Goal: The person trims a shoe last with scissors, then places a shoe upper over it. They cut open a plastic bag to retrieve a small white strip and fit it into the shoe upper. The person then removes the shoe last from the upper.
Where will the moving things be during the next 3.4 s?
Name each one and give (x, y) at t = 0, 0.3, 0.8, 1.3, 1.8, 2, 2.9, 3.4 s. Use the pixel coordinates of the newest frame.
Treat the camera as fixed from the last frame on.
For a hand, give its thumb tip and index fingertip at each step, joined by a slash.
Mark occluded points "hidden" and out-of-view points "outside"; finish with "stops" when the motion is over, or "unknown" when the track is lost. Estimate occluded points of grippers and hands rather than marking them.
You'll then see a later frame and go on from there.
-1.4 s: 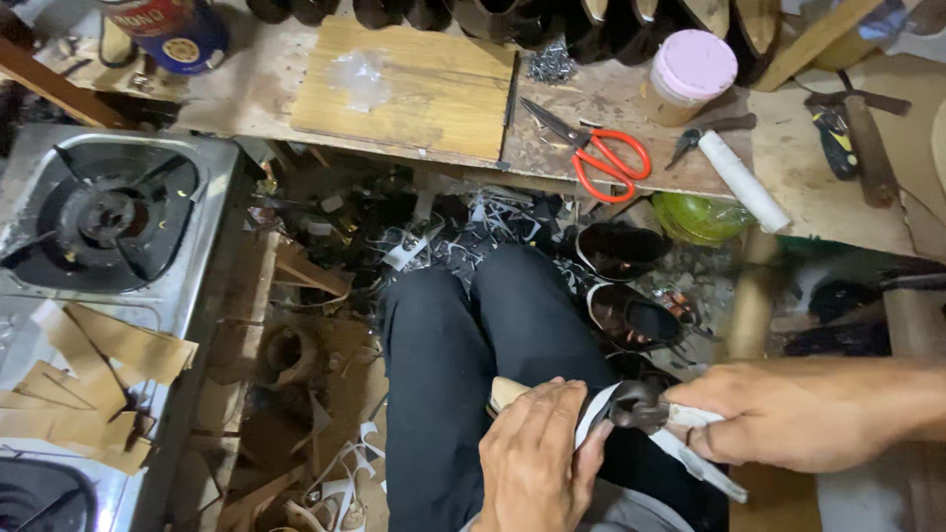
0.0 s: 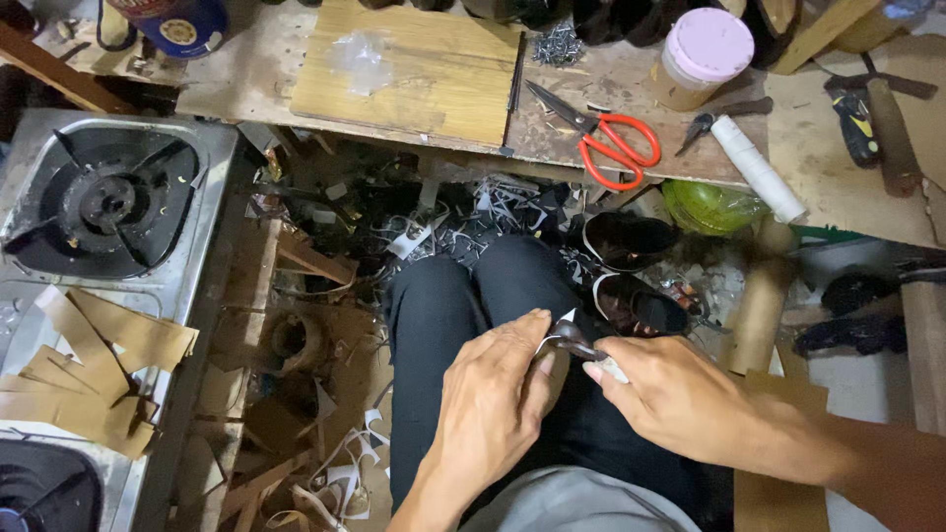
shoe last with dark upper: (553, 377) (547, 382) (533, 377) (536, 379) (524, 380) (524, 380) (507, 360) (497, 362)
metal lasting pliers with white handles: (599, 359) (588, 353) (564, 331) (578, 345) (553, 349) (565, 361) (577, 351) (532, 342)
left hand: (546, 362)/(543, 319) (529, 352)/(539, 311) (511, 325)/(520, 293) (512, 330)/(531, 306) (503, 325)/(503, 311) (504, 326)/(503, 306) (472, 337)/(484, 283) (468, 333)/(474, 279)
right hand: (594, 378)/(608, 371) (581, 368)/(602, 368) (557, 344)/(580, 348) (586, 363)/(602, 362) (555, 368)/(574, 366) (553, 370)/(565, 384) (539, 356)/(537, 344) (525, 345)/(544, 348)

